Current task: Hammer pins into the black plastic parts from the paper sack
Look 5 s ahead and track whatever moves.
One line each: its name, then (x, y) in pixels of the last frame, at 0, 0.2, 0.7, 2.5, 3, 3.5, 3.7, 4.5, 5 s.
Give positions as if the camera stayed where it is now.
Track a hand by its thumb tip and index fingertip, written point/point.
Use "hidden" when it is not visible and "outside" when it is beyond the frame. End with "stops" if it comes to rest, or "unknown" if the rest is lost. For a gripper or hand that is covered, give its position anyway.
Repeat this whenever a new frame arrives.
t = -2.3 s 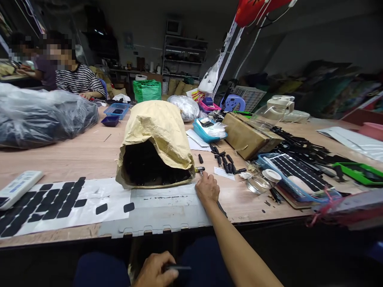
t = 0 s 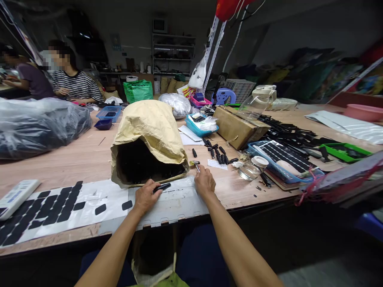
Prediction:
small hammer with yellow-tipped head: (199, 171) (189, 182) (171, 191) (198, 172) (198, 172) (198, 173) (198, 172) (179, 190) (169, 193)
right hand: (199, 172)/(198, 166) (187, 182)/(185, 175) (172, 193)/(168, 185) (197, 174)/(198, 167) (197, 174)/(198, 167) (196, 174)/(197, 167) (197, 174)/(198, 167) (182, 193)/(178, 183) (172, 196)/(167, 185)

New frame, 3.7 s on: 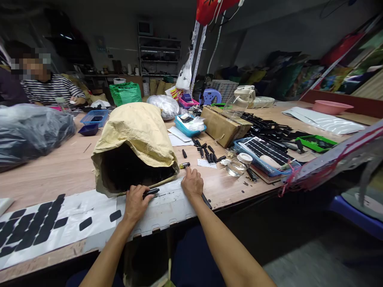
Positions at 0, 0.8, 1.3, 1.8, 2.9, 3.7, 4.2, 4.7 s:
small hammer with yellow-tipped head: (189, 174) (169, 195) (160, 198) (194, 176) (191, 176) (190, 177) (191, 176) (167, 193)
black plastic part: hidden hidden hidden hidden hidden (140, 184) (150, 192) (151, 191)
right hand: (187, 176)/(188, 169) (172, 198)/(168, 187) (162, 202)/(157, 191) (194, 180)/(192, 172) (190, 178)/(190, 171) (189, 178)/(190, 171) (190, 178)/(190, 170) (172, 196)/(167, 187)

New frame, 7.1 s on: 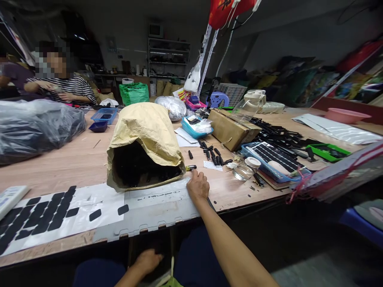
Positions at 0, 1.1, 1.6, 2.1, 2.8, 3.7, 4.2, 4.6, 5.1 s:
small hammer with yellow-tipped head: (194, 176) (194, 177) (193, 182) (170, 192) (197, 181) (193, 172) stops
left hand: (164, 257)/(162, 249) (157, 192)/(156, 189) (158, 192)/(159, 188) (157, 192)/(158, 188) (159, 193)/(158, 189) stops
right hand: (194, 178)/(194, 171) (194, 178)/(194, 171) (193, 183)/(192, 176) (172, 195)/(167, 186) (197, 184)/(196, 177) (192, 174)/(192, 167) stops

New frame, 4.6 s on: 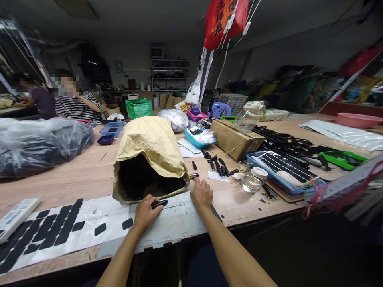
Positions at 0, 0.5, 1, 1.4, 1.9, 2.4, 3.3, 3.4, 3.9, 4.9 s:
black plastic part: (159, 203) (159, 203) (159, 204) (159, 204) (159, 203) (160, 203) (160, 204) (160, 203) (160, 204) (188, 286)
left hand: (161, 206)/(161, 204) (161, 206)/(161, 204) (161, 206)/(161, 204) (161, 206)/(161, 204) (161, 206)/(161, 204) (161, 205)/(161, 203) (162, 206)/(162, 202) (162, 207)/(162, 202) (162, 206)/(162, 202) (190, 286)/(193, 282)

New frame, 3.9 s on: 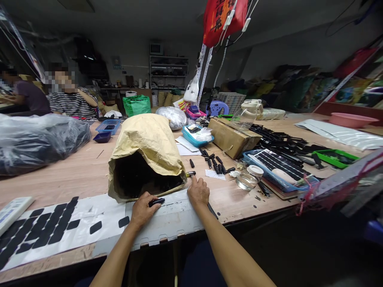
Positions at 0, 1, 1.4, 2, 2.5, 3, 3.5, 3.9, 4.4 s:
small hammer with yellow-tipped head: (194, 182) (194, 182) (194, 183) (194, 182) (194, 182) (194, 182) (196, 181) (178, 202) (170, 205)
black plastic part: (156, 202) (183, 282) hidden hidden hidden hidden hidden hidden hidden
left hand: (159, 203)/(159, 200) (185, 282)/(188, 278) unknown
right hand: (193, 185)/(193, 177) (193, 184)/(193, 177) (193, 184)/(193, 176) (193, 184)/(194, 177) (193, 184)/(193, 177) (193, 184)/(193, 177) (197, 183)/(195, 177) (181, 205)/(176, 194) (174, 210)/(168, 198)

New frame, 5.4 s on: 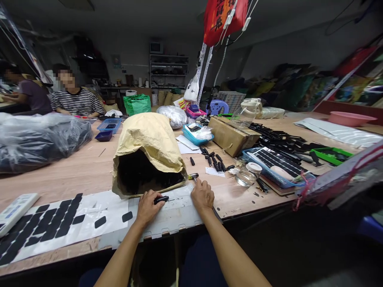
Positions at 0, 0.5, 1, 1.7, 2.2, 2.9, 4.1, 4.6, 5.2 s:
small hammer with yellow-tipped head: (197, 184) (197, 185) (197, 185) (197, 185) (197, 185) (198, 185) (166, 203) (204, 186) (197, 183)
black plastic part: (161, 199) (177, 271) hidden hidden hidden hidden hidden hidden hidden
left hand: (162, 201)/(162, 197) (181, 272)/(179, 269) (172, 255)/(172, 249) (143, 180)/(146, 175) (149, 180)/(150, 177) (159, 198)/(160, 195) (160, 198)/(161, 196) (162, 200)/(161, 197) (164, 204)/(165, 202)
right hand: (197, 186)/(197, 179) (197, 186)/(197, 180) (197, 186)/(197, 180) (196, 186)/(197, 180) (196, 186)/(197, 180) (198, 186)/(197, 180) (170, 205)/(164, 196) (204, 190)/(203, 182) (197, 184)/(197, 179)

